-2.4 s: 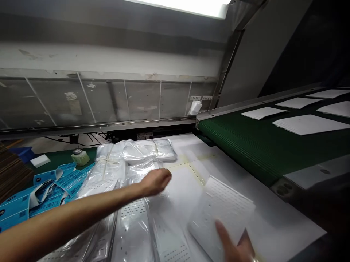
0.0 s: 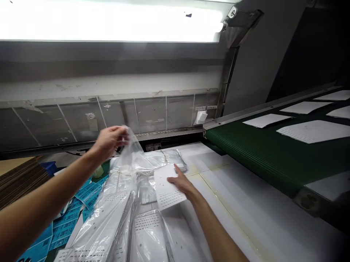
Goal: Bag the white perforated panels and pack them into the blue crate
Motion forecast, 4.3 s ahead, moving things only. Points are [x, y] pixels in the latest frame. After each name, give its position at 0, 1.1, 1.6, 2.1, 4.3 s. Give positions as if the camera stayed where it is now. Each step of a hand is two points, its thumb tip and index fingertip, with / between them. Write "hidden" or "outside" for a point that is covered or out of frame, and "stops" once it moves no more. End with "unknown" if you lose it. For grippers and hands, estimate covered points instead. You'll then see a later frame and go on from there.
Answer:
white perforated panel: [169, 186] [228, 235] [250, 233] [246, 227] [196, 255]
clear plastic bag: [133, 156] [224, 173] [259, 211] [248, 218] [188, 252]
left hand: [127, 129]/[129, 132] [214, 202]/[213, 205] [239, 212]/[236, 206] [239, 211]/[232, 196] [192, 245]/[188, 228]
right hand: [170, 173]/[174, 165] [247, 227]/[248, 201] [264, 237]/[261, 218] [260, 243]/[259, 238] [228, 247]/[223, 231]

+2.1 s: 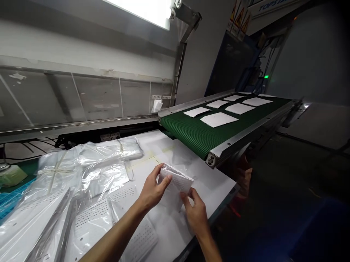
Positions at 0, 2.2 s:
white perforated panel: [175, 186] [134, 220]
clear plastic bag: [174, 178] [133, 216]
left hand: [170, 176]/[168, 166] [130, 213]/[131, 202]
right hand: [183, 193]/[183, 191] [160, 203]/[162, 194]

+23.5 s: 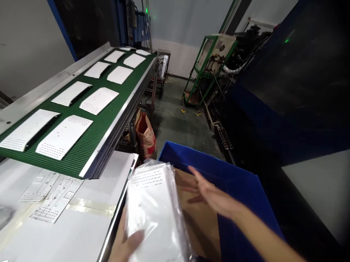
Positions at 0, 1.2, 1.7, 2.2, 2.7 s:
stack of bagged white panels: [155, 215] [169, 175] [170, 167] hidden hidden
white perforated panel: [30, 130] [30, 130] [30, 130] [30, 130] outside
right hand: [201, 178]/[194, 165] [183, 170]/[184, 169] unknown

